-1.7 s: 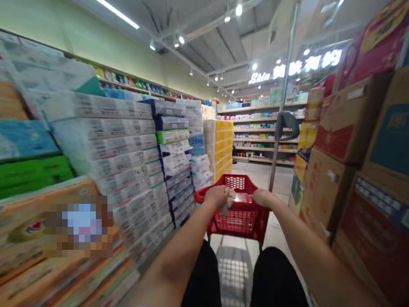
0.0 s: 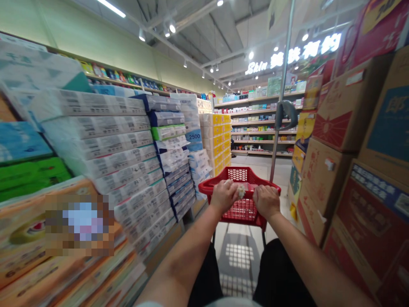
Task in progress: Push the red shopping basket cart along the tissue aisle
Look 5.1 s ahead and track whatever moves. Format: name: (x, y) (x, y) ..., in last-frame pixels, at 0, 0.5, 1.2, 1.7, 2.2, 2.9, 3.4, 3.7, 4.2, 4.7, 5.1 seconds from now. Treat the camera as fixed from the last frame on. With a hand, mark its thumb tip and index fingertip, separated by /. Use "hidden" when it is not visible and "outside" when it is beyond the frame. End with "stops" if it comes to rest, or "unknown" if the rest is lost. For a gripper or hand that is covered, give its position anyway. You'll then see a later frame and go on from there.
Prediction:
crumpled whitish cloth: (241, 191) (237, 192) (238, 193) (236, 191) (237, 192) (235, 192) stops
left hand: (238, 191)/(238, 186) (233, 190)/(235, 183) (233, 190)/(235, 184) (232, 189)/(234, 183) (233, 192)/(236, 186) (231, 192)/(233, 186) (231, 193)/(233, 186) (230, 199)/(233, 190) (230, 193)/(232, 185) stops

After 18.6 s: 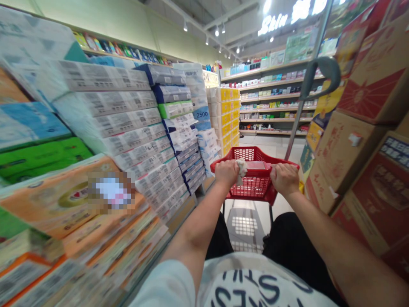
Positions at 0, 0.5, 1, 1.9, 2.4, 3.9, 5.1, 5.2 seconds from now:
red shopping basket cart: (252, 174) (252, 174) (253, 173) (252, 171) (251, 172) (246, 170) (244, 174) (244, 174)
crumpled whitish cloth: (242, 170) (243, 168) (244, 169) (248, 165) (255, 162) (233, 160) (241, 162) (241, 162)
left hand: (237, 163)/(234, 166) (236, 162)/(234, 166) (241, 168)/(240, 161) (244, 161)/(243, 158) (253, 159)/(250, 160) (230, 156)/(230, 157) (233, 158)/(231, 160) (233, 157)/(230, 160)
right hand: (274, 169)/(271, 167) (273, 169)/(272, 167) (272, 168)/(273, 171) (268, 165)/(270, 168) (268, 165)/(269, 169) (234, 161)/(232, 156) (244, 166)/(239, 159) (244, 169)/(238, 162)

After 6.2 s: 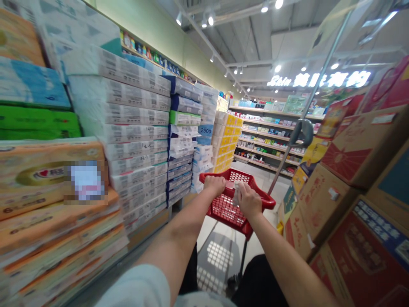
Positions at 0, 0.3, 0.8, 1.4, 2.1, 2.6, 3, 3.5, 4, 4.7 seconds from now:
right hand: (239, 191)/(239, 183) (237, 196)/(235, 186) (240, 193)/(238, 184) (239, 199)/(234, 190) (240, 199)/(235, 190) (241, 196)/(240, 187) (241, 198)/(240, 188) (246, 201)/(240, 192) (248, 201)/(243, 189) (246, 199)/(244, 188)

